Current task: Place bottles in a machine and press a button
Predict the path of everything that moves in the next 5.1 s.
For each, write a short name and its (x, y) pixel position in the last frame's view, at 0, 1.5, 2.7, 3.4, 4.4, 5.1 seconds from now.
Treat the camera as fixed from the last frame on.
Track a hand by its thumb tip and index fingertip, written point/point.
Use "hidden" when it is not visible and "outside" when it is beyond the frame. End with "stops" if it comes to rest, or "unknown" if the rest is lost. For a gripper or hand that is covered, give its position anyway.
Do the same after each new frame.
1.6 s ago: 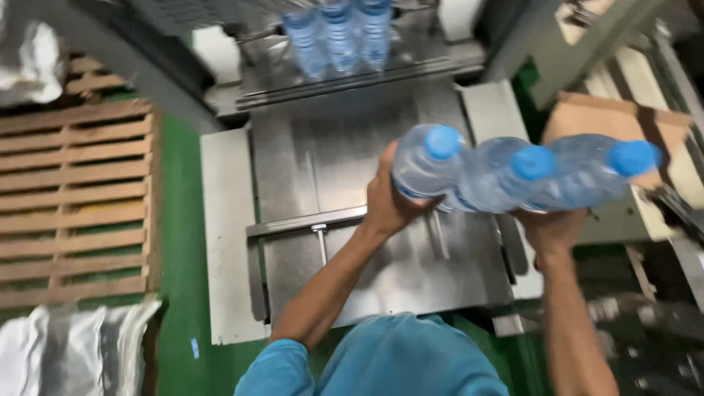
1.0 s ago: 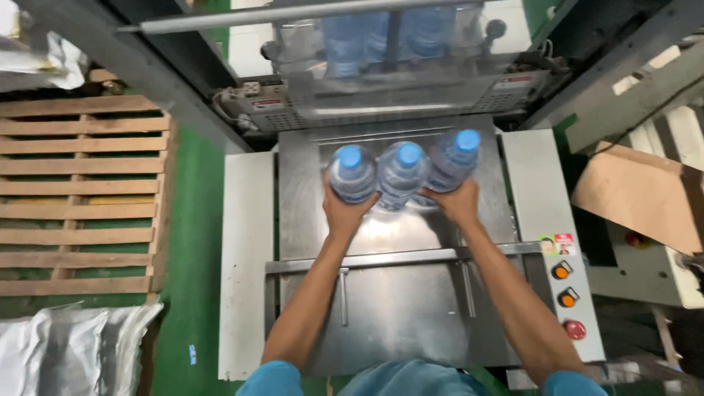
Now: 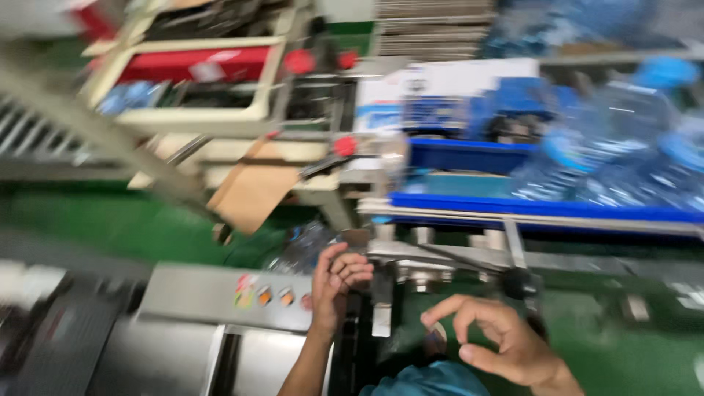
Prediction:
three blue-capped water bottles: (621, 143) (500, 174) outside outside stops
left hand: (337, 286)/(345, 255) (444, 211)/(365, 168) outside outside (321, 339)/(308, 322) (410, 210)/(375, 165)
right hand: (461, 345)/(466, 347) (625, 169)/(574, 90) outside (226, 345)/(219, 328) (359, 348)/(352, 329) (609, 242)/(637, 229)

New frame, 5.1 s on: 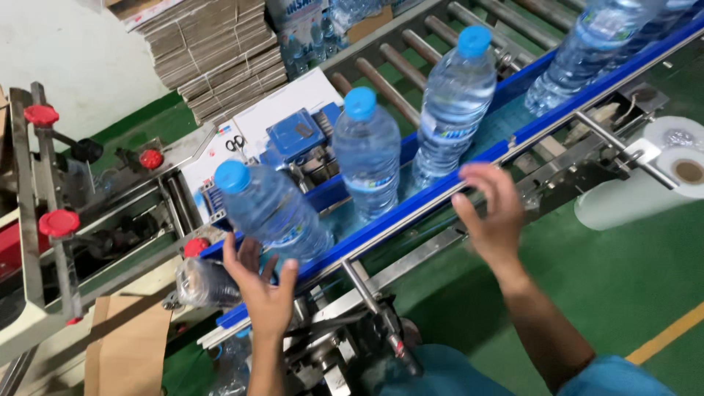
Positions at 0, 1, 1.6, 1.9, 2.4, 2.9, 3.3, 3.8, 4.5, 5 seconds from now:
three blue-capped water bottles: (367, 160) (280, 240) outside outside outside outside stops
three blue-capped water bottles: hidden hidden hidden hidden hidden hidden hidden (458, 114) (421, 113) (351, 165)
left hand: (289, 268)/(231, 244) (250, 329)/(163, 303) outside outside outside outside outside (246, 318)/(242, 310) (383, 191)/(333, 154) (321, 247)/(247, 213)
right hand: (453, 204)/(466, 180) (345, 228)/(379, 215) outside outside outside outside outside/(262, 383) (441, 281)/(431, 271) (455, 147)/(463, 128) (427, 134)/(407, 116)

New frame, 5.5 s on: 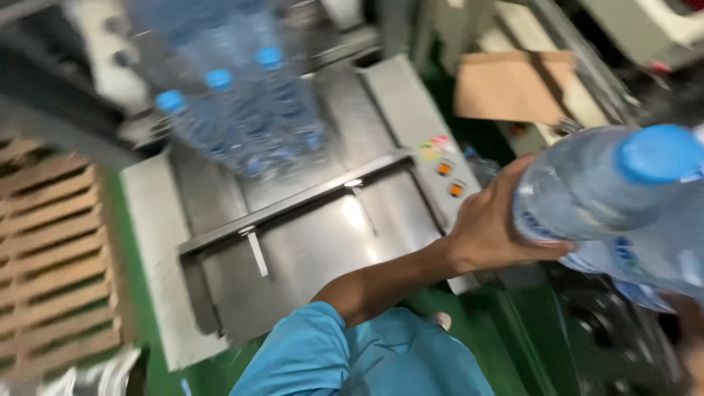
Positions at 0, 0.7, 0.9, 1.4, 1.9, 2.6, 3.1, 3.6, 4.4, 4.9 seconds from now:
three blue-capped water bottles: (649, 225) (275, 157) (279, 162) (226, 14) stops
left hand: (563, 259)/(537, 162) (279, 204)/(237, 184) (284, 206)/(242, 183) (308, 244)/(298, 231) (350, 268)/(349, 264) (342, 267)/(339, 262) (379, 270)/(376, 262) (521, 271)/(530, 261) outside outside
right hand: (685, 278)/(695, 301) (328, 181)/(347, 145) (337, 188)/(358, 160) (451, 176)/(469, 186) (472, 189)/(479, 183) (453, 214)/(479, 188) (471, 252)/(477, 243) outside/(586, 392) outside outside

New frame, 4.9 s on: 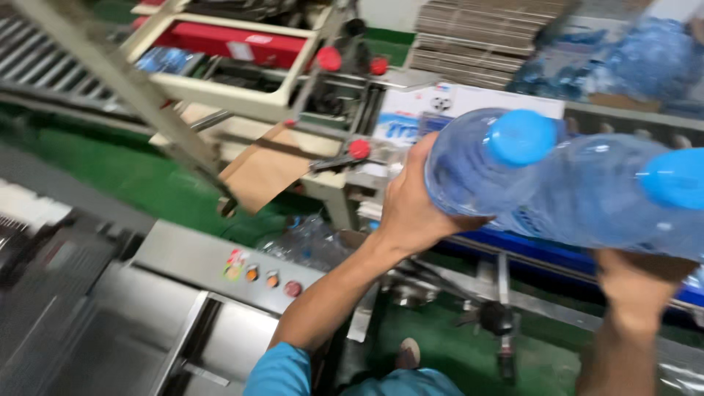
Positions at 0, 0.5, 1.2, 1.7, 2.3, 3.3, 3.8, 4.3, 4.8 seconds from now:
three blue-capped water bottles: (594, 192) (255, 264) outside outside stops
three blue-capped water bottles: hidden hidden hidden hidden (684, 195) (661, 164) (398, 200) (211, 281) (141, 376)
left hand: (485, 227)/(442, 141) (248, 312)/(200, 265) outside outside (349, 270)/(334, 243) (566, 210)/(525, 150) (447, 219)/(424, 120) (202, 348)/(135, 342) outside
right hand: (604, 214)/(645, 183) (354, 251)/(369, 200) (146, 358)/(140, 315) (158, 341)/(158, 280) (466, 313)/(469, 266) (626, 221)/(635, 208) unknown

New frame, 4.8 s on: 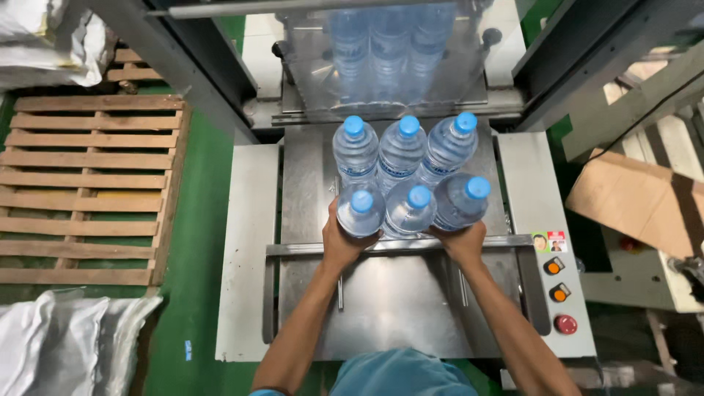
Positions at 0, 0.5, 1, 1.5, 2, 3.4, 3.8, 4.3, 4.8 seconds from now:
three blue-capped water bottles: (410, 209) (377, 29) stops
three blue-capped water bottles: hidden hidden hidden hidden outside outside (530, 223) (388, 151) (384, 140)
left hand: (382, 240)/(343, 199) (367, 253)/(332, 223) (447, 323)/(444, 305) outside/(621, 376) outside outside (487, 247)/(435, 190) (370, 174)/(322, 147) (364, 176)/(312, 150)
right hand: (427, 237)/(452, 210) (510, 247)/(522, 229) (543, 307)/(554, 296) outside outside outside (536, 264)/(576, 250) (406, 177)/(436, 153) (428, 193)/(470, 157)

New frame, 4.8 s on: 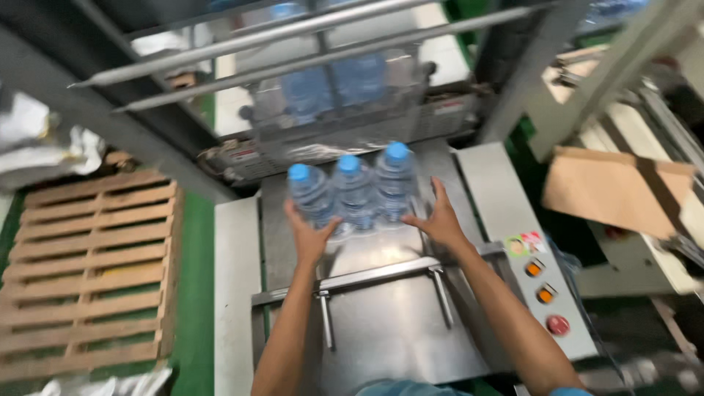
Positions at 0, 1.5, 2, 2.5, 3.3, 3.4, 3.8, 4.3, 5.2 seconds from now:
three blue-capped water bottles: hidden hidden outside outside (374, 236) (372, 238) (371, 227) (371, 227) hidden
left hand: (342, 223)/(291, 208) outside outside (681, 391)/(628, 283) (355, 267)/(312, 248) (355, 267)/(310, 247) (368, 311)/(356, 294) (439, 343)/(433, 325) outside
right hand: (404, 228)/(437, 187) outside outside outside (398, 260)/(424, 237) (395, 264)/(425, 236) (531, 279)/(541, 269) (533, 298)/(548, 280) outside

